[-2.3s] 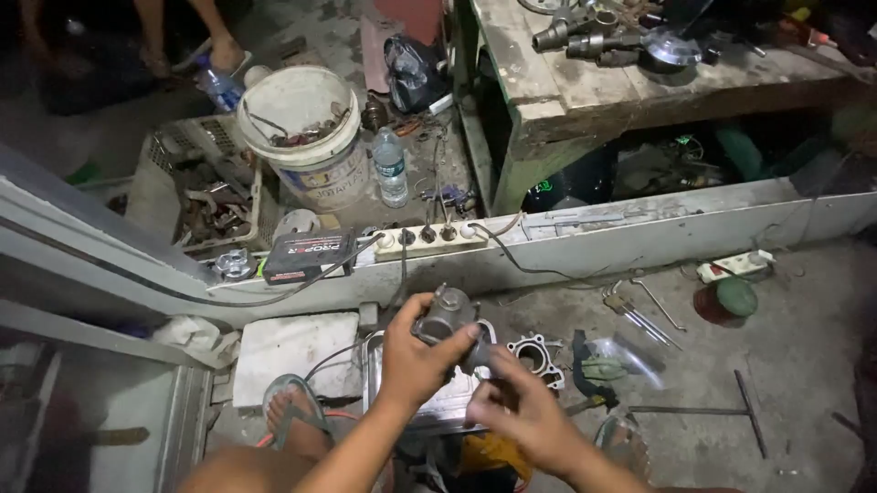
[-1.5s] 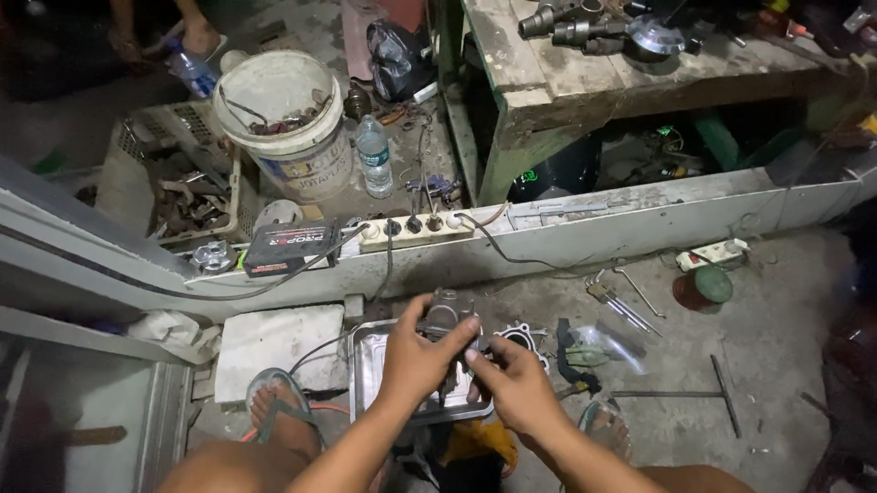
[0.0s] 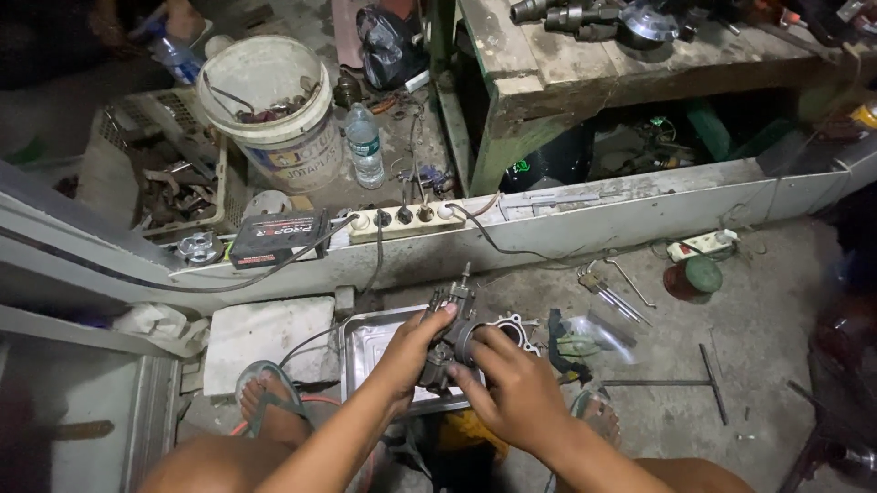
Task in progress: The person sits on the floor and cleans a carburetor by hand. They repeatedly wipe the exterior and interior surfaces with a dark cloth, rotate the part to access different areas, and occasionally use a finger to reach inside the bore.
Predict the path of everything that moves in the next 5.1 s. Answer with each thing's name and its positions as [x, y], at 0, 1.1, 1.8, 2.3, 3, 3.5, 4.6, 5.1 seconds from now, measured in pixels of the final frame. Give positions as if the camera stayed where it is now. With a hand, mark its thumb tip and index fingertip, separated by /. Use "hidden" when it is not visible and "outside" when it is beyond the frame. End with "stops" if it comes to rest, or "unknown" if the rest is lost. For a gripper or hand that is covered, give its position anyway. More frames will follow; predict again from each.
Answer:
gray metal carburetor: [449, 336] [445, 330] [431, 328] [415, 316] [429, 334] [433, 332] [425, 336] [438, 342]
small dark gray cloth: hidden hidden hidden [532, 305] [511, 326] [495, 347] [455, 326] hidden
left hand: [454, 307]/[464, 316] [457, 315]/[457, 313] [436, 302]/[447, 311] [386, 279]/[453, 302] [387, 283]/[484, 310] [393, 286]/[468, 321] [415, 298]/[433, 304] [442, 308]/[452, 323]
right hand: [455, 371]/[461, 351] [452, 356]/[454, 364] [451, 382]/[446, 340] [528, 307]/[528, 296] [509, 328]/[509, 319] [495, 356]/[498, 348] [473, 367]/[444, 341] [470, 383]/[453, 351]

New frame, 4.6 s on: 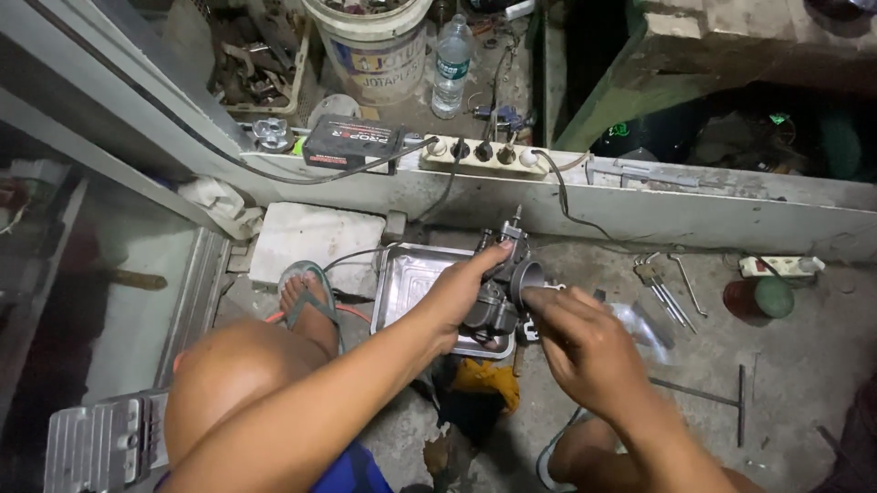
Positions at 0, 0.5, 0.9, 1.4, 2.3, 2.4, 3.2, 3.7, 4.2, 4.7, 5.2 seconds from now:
gray metal carburetor: [502, 285] [511, 294] [510, 282] [511, 281] [538, 301] [540, 298] [540, 295] [544, 300] [533, 304] [534, 296] [532, 293]
left hand: [511, 243]/[515, 254] [531, 261]/[529, 280] [531, 259]/[494, 243] [529, 246]/[484, 243] [557, 283]/[519, 264] [560, 281]/[536, 285] [558, 279]/[534, 289] [563, 304]/[532, 289] [555, 296]/[526, 271] [548, 288]/[504, 269] [543, 278]/[499, 265]
right hand: [541, 329]/[520, 296] [534, 343]/[523, 308] [542, 372]/[523, 299] [544, 342]/[536, 290] [543, 302]/[539, 306] [549, 315]/[547, 305] [565, 316]/[583, 329] [554, 293]/[561, 308] [534, 307]/[545, 291] [526, 306]/[539, 309] [521, 299]/[543, 286]

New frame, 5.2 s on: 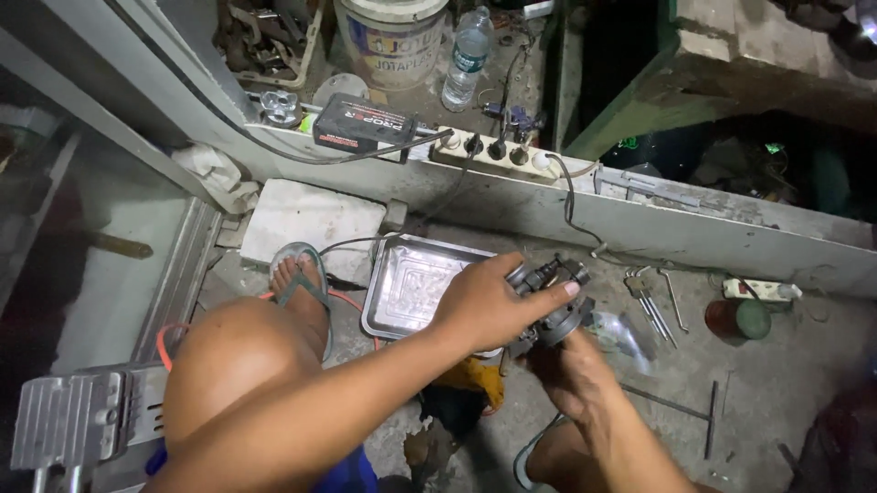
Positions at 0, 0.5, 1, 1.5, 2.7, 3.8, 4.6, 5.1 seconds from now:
gray metal carburetor: [548, 299] [551, 300] [554, 303] [553, 301] [552, 300] [543, 296] [554, 306] [567, 300]
left hand: [572, 286]/[517, 267] [577, 289]/[522, 267] [581, 299]/[528, 274] [582, 295]/[528, 274] [587, 304]/[538, 281] [585, 288]/[532, 274] [589, 290]/[541, 290] [595, 346]/[577, 267]
right hand: [532, 303]/[555, 292] [558, 304]/[613, 271] [562, 301]/[590, 267] [545, 321]/[552, 298] [539, 307]/[564, 276] [540, 309]/[554, 294] [558, 302]/[596, 280] [555, 309]/[561, 322]

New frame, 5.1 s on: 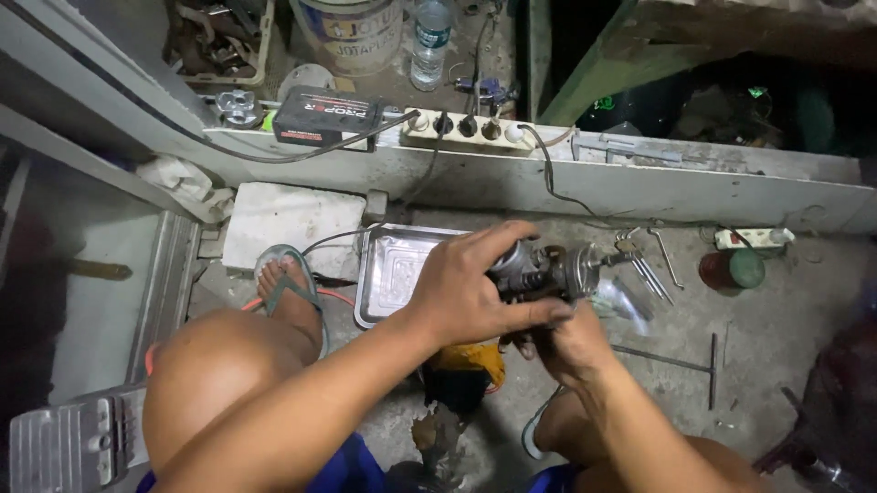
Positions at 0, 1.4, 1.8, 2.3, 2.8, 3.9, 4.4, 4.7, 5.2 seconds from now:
gray metal carburetor: [537, 274] [525, 273] [513, 277] [505, 280] [525, 274] [507, 282] [504, 276] [504, 286] [510, 277]
left hand: [564, 319]/[540, 239] [554, 308]/[535, 227] [555, 283]/[512, 236] [536, 269]/[497, 235] [548, 302]/[539, 217] [525, 261]/[494, 245] [535, 285]/[503, 233] [533, 277]/[497, 252] [537, 267]/[509, 229]
right hand: [529, 283]/[537, 296] [524, 289]/[543, 267] [528, 280]/[555, 238] [536, 271]/[569, 226] [523, 281]/[574, 218] [525, 273]/[571, 222] [503, 295]/[476, 317] [519, 282]/[554, 242] [512, 278]/[480, 289]

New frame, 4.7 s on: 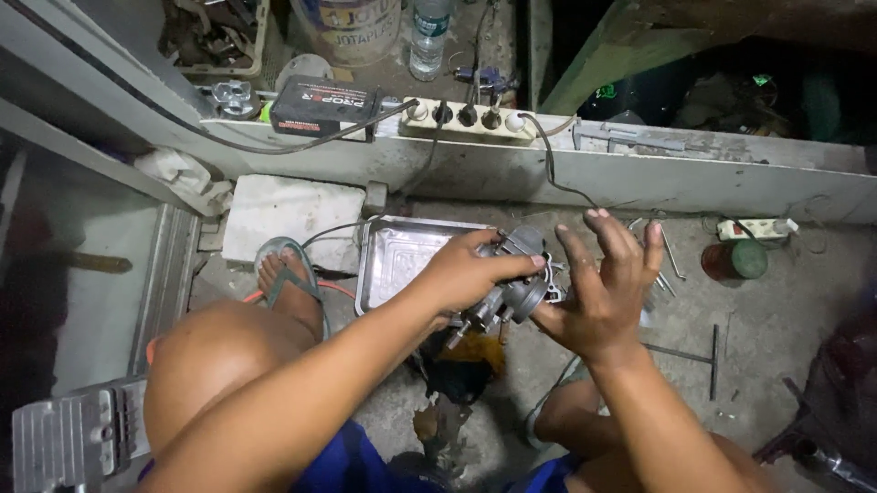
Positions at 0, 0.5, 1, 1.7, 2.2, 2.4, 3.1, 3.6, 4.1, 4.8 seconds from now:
gray metal carburetor: [507, 277] [513, 267] [510, 267] [510, 272] [510, 256] [514, 261] [504, 247] [484, 251] [509, 244] [517, 222]
left hand: [537, 267]/[500, 242] [541, 257]/[512, 218] [533, 256]/[498, 226] [533, 261]/[496, 232] [522, 226]/[520, 226] [509, 230]/[533, 248] [507, 228]/[516, 215] [494, 239]/[498, 212] [521, 276]/[510, 183] [529, 285]/[514, 167]
right hand: [522, 273]/[559, 232] [515, 268]/[483, 280] [526, 274]/[568, 219] [526, 273]/[586, 206] [571, 253]/[534, 257] [605, 261]/[619, 238] [503, 338]/[511, 276] [514, 347]/[506, 277] [623, 322]/[535, 286] [625, 275]/[552, 253]

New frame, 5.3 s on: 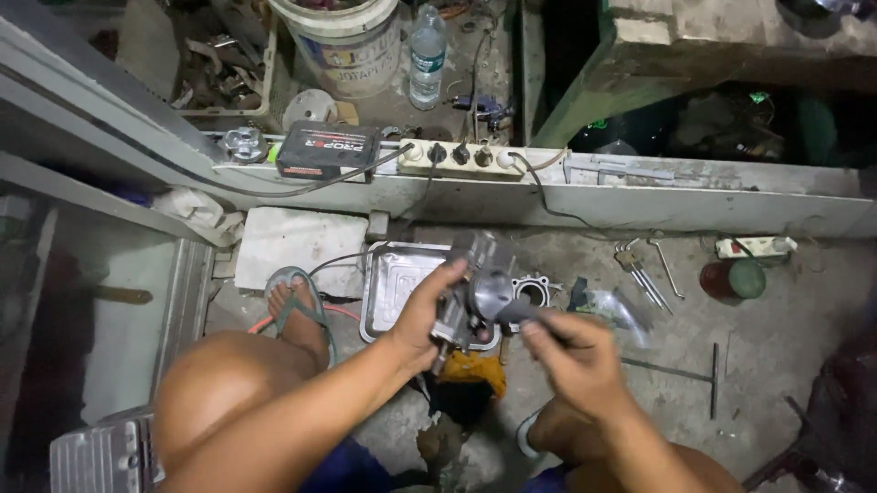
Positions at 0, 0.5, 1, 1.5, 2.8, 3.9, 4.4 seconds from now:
gray metal carburetor: [473, 292] [469, 305] [471, 303] [468, 325] [490, 299] stops
small dark gray cloth: [521, 315] [579, 261] [570, 291] [574, 301] [517, 316] hidden hidden
left hand: [465, 263]/[498, 278] [457, 264]/[521, 283] [464, 262]/[512, 285] [469, 266]/[518, 310] [490, 284]/[491, 268] [507, 292]/[494, 262] [502, 301]/[496, 255]
right hand: [526, 334]/[519, 317] [582, 266]/[579, 257] [572, 294]/[579, 281] [578, 298]/[583, 297] [511, 349]/[498, 318] [508, 340]/[495, 337] [508, 332]/[508, 334]

